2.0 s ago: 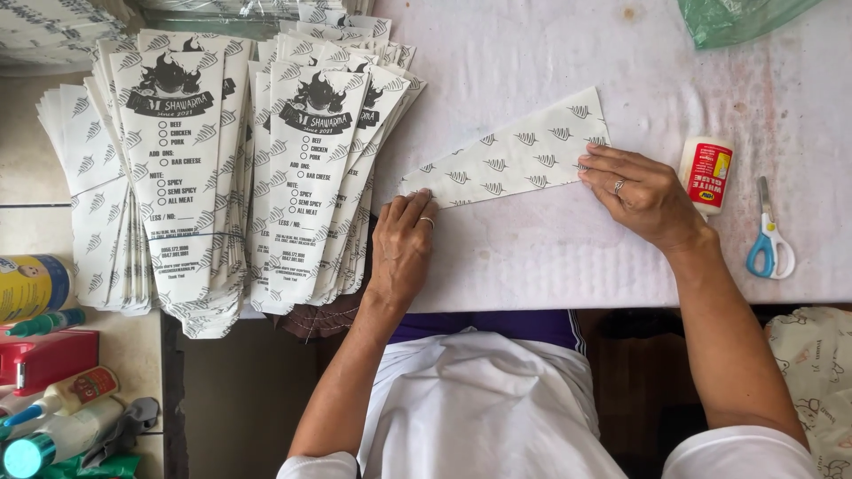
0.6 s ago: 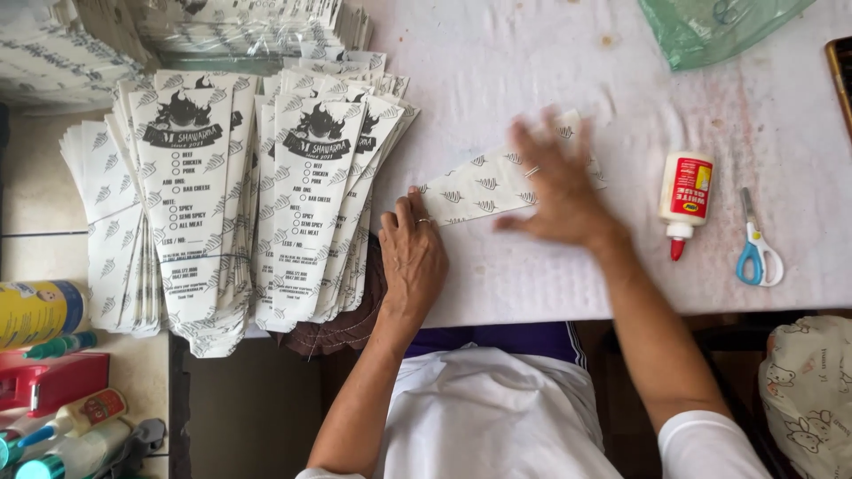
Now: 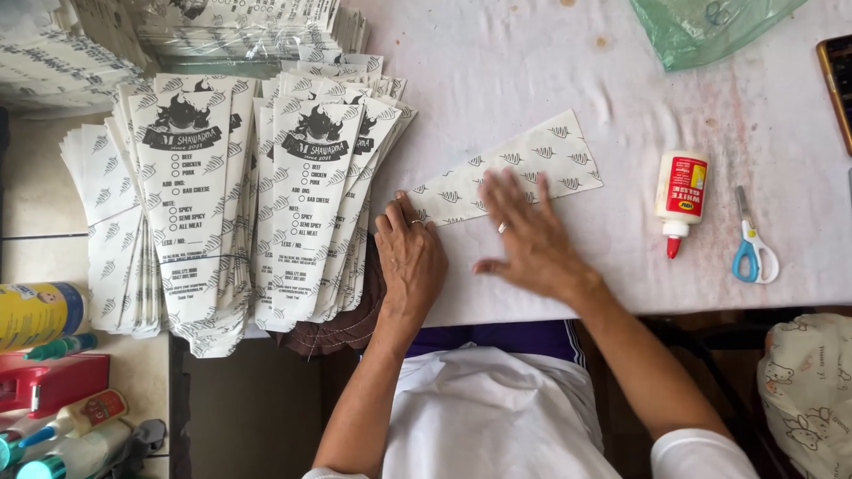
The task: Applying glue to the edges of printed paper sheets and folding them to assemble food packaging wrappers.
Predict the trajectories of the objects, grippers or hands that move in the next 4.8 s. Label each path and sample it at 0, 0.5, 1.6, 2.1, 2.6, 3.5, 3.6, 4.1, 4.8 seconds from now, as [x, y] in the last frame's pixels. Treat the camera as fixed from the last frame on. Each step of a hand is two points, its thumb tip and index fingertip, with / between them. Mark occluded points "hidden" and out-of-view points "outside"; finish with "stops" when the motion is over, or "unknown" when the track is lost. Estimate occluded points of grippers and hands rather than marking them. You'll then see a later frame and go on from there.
loose fanned stack of printed wrappers: [317, 193] [317, 193] [318, 187] [306, 187] [429, 200] [480, 176] [478, 178] [476, 183] [475, 199]
rubber-banded stack of printed wrappers: [190, 206] [190, 206] [190, 206] [190, 206] [190, 206] [219, 201] [223, 203] [224, 201] [187, 214]
left hand: [428, 228]/[398, 197] [461, 250]/[464, 195] [281, 264]/[276, 230] [283, 272]/[285, 235] [324, 249]/[308, 209] [220, 239]/[211, 266] [230, 235]/[213, 261] [247, 234]/[180, 243] [197, 244]/[162, 242]
right hand: [475, 266]/[494, 180] [523, 246]/[542, 180] [364, 219]/[394, 186] [271, 216]/[299, 191] [438, 234]/[438, 183] [498, 211]/[480, 180] [497, 207]/[479, 176] [490, 206]/[474, 179] [484, 209]/[476, 180]

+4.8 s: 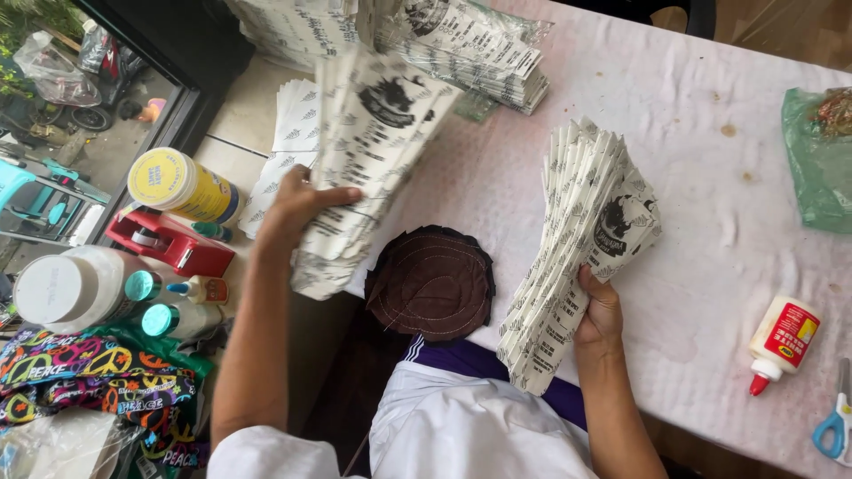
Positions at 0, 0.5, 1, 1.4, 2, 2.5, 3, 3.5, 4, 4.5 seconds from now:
loose fanned stack of printed wrappers: [580, 255] [584, 258] [582, 264] [598, 269] [596, 271] [587, 274] [581, 252] [463, 164] [419, 177] [413, 168]
rubber-banded stack of printed wrappers: [362, 166] [299, 159] [294, 164] stops
left hand: [362, 192]/[328, 179] [305, 186]/[271, 182] [407, 120]/[419, 35] [457, 102]/[508, 18] [460, 83]/[492, 42] [470, 74]/outside [460, 278]/[454, 241] [344, 180]/[397, 193] [399, 200]/[367, 162] [437, 222]/[391, 156]
right hand: [584, 268]/[585, 241] [584, 271]/[585, 243] [582, 275]/[584, 254] [595, 287]/[597, 261] [594, 291]/[602, 267] [589, 285]/[595, 263] [568, 264]/[584, 235] [441, 172]/[459, 144] [632, 257]/[648, 237] [652, 274]/[663, 254]

